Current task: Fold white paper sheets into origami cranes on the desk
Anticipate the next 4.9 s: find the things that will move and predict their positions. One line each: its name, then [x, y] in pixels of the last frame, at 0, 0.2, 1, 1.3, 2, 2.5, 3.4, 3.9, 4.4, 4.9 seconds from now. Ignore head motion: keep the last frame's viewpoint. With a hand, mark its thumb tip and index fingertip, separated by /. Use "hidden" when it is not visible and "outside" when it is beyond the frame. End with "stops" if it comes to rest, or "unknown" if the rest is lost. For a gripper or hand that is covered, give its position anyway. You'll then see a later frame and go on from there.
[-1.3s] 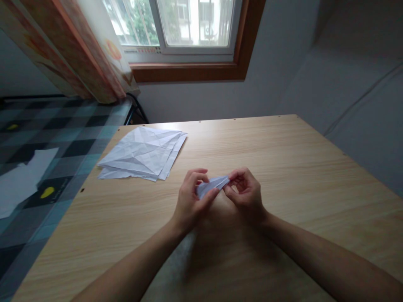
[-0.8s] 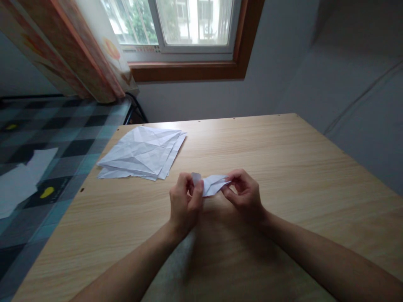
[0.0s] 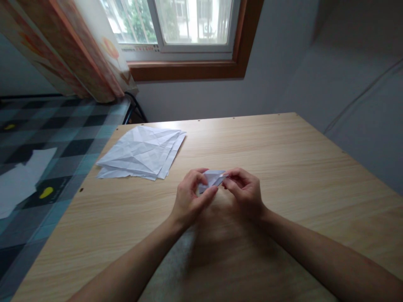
white paper crane: [213, 179] [213, 179] [208, 182] [213, 187] [214, 193] [213, 190] [215, 188] [216, 188] [216, 172] [212, 166]
left hand: [214, 187]/[206, 187] [215, 190]/[209, 184] [211, 183]/[203, 170] [215, 186]/[214, 182] [218, 190]/[220, 186] [215, 187]/[215, 185] [226, 204]/[213, 200] [218, 194]/[215, 202] [197, 176]/[197, 183] [184, 169]/[182, 172]
right hand: [224, 180]/[225, 179] [223, 179]/[225, 176] [215, 191]/[218, 176] [222, 182]/[222, 177] [224, 184]/[221, 180] [221, 185]/[222, 183] [217, 204]/[219, 187] [219, 204]/[222, 192] [237, 164]/[240, 169] [241, 161]/[247, 160]

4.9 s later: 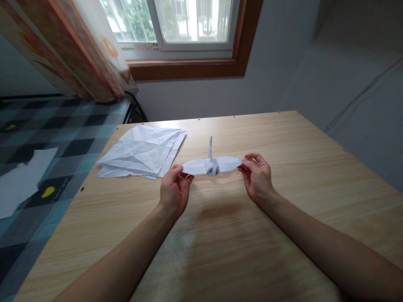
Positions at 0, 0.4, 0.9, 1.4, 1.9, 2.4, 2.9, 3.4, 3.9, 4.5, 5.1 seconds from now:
white paper crane: [212, 165] [211, 165] [247, 141] [254, 129] [253, 126] stops
creased white paper sheet: [141, 148] [141, 148] [141, 148] [141, 148] [141, 148] [141, 148] [140, 147] [143, 142] [208, 174] [221, 185] [221, 177]
left hand: [184, 167]/[182, 171] [182, 167]/[178, 172] [184, 167]/[181, 172] [185, 167]/[182, 172] [186, 166]/[182, 172] [190, 164]/[181, 155] [165, 165]/[155, 158] [157, 151]/[157, 154] [228, 206]/[226, 206] [196, 211]/[204, 188] [191, 200]/[197, 184]
right hand: [242, 159]/[248, 158] [241, 160]/[246, 158] [266, 146]/[269, 142] [259, 147]/[258, 141] [261, 144]/[270, 137] [266, 145]/[275, 140] [265, 146]/[273, 141] [265, 146]/[274, 141] [227, 200]/[215, 184] [245, 189]/[230, 187] [246, 183]/[251, 193]

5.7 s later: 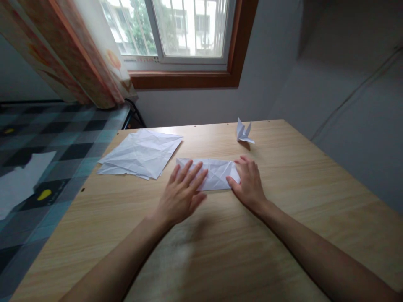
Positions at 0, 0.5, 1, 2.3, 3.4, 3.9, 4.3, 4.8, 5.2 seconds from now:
creased white paper sheet: [211, 174] [209, 176] [208, 179] [195, 181] [197, 173] [201, 186] [203, 190] [202, 185] [200, 185]
left hand: [201, 191]/[204, 172] [207, 208]/[209, 181] [198, 194]/[194, 174] [196, 194]/[205, 189] [191, 182]/[190, 186] [196, 181]/[192, 182] [190, 184]/[186, 162] [199, 193]/[203, 181] [197, 194]/[206, 179]
right hand: [230, 175]/[235, 164] [198, 196]/[196, 171] [220, 200]/[222, 168] [219, 186]/[211, 183] [220, 202]/[213, 202] [216, 201]/[210, 200] [218, 200]/[215, 202] [221, 188]/[214, 181] [220, 192]/[210, 191]

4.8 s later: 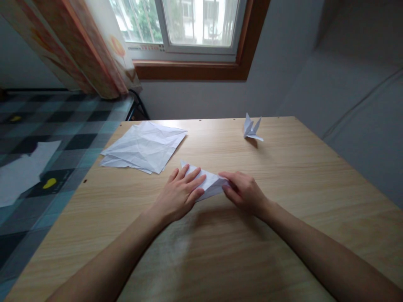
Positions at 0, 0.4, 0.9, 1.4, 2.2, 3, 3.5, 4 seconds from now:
creased white paper sheet: [205, 182] [204, 182] [204, 184] [204, 182] [205, 167] [219, 179] [214, 178] [223, 178]
left hand: [202, 190]/[206, 177] [199, 191]/[209, 176] [208, 205]/[209, 179] [208, 205]/[210, 182] [200, 176]/[199, 172] unknown
right hand: [225, 187]/[218, 179] [224, 191]/[213, 189] [228, 190]/[226, 196] [229, 185]/[224, 187] [224, 187]/[220, 170] [215, 200]/[212, 176] [217, 192]/[213, 181] [221, 183]/[241, 155]

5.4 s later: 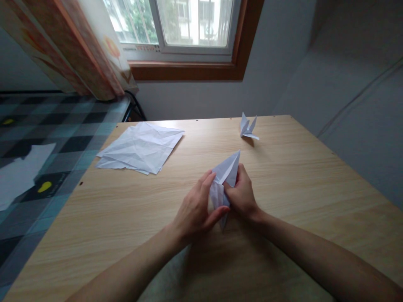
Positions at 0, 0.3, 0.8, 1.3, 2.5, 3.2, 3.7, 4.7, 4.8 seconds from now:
creased white paper sheet: [224, 180] [223, 181] [210, 193] [209, 194] [202, 186] [213, 181] [208, 185] [214, 191] [216, 188]
left hand: [224, 207]/[217, 174] [225, 209]/[218, 172] [203, 186]/[203, 179] [193, 187]/[193, 189] unknown
right hand: [221, 180]/[228, 174] [216, 182]/[223, 175] [221, 188]/[212, 179] [222, 185]/[212, 182] [215, 200]/[203, 198] [226, 176]/[221, 169] [223, 186]/[216, 186] [216, 200]/[216, 171] [220, 191]/[220, 168]

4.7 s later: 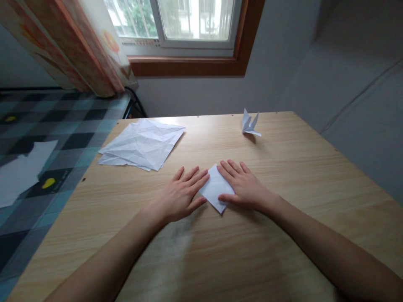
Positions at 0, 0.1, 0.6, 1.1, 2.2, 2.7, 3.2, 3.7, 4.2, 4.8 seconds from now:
creased white paper sheet: [215, 188] [217, 185] [210, 174] [210, 174] [214, 183] [213, 181] [211, 180] stops
left hand: [205, 199]/[210, 177] [205, 199]/[208, 177] [206, 193]/[201, 182] [201, 184]/[198, 186] [207, 195]/[203, 193] [203, 190]/[209, 179] [206, 193]/[209, 180] [206, 196]/[209, 180] [206, 195]/[209, 180] [199, 186]/[205, 165]
right hand: [218, 196]/[217, 167] [221, 188]/[221, 165] [213, 197]/[215, 185] [217, 186]/[220, 188] [230, 175]/[218, 168] [235, 188]/[216, 183] [221, 183]/[216, 184] [220, 181]/[214, 182] [226, 181]/[218, 182] [227, 189]/[223, 191]

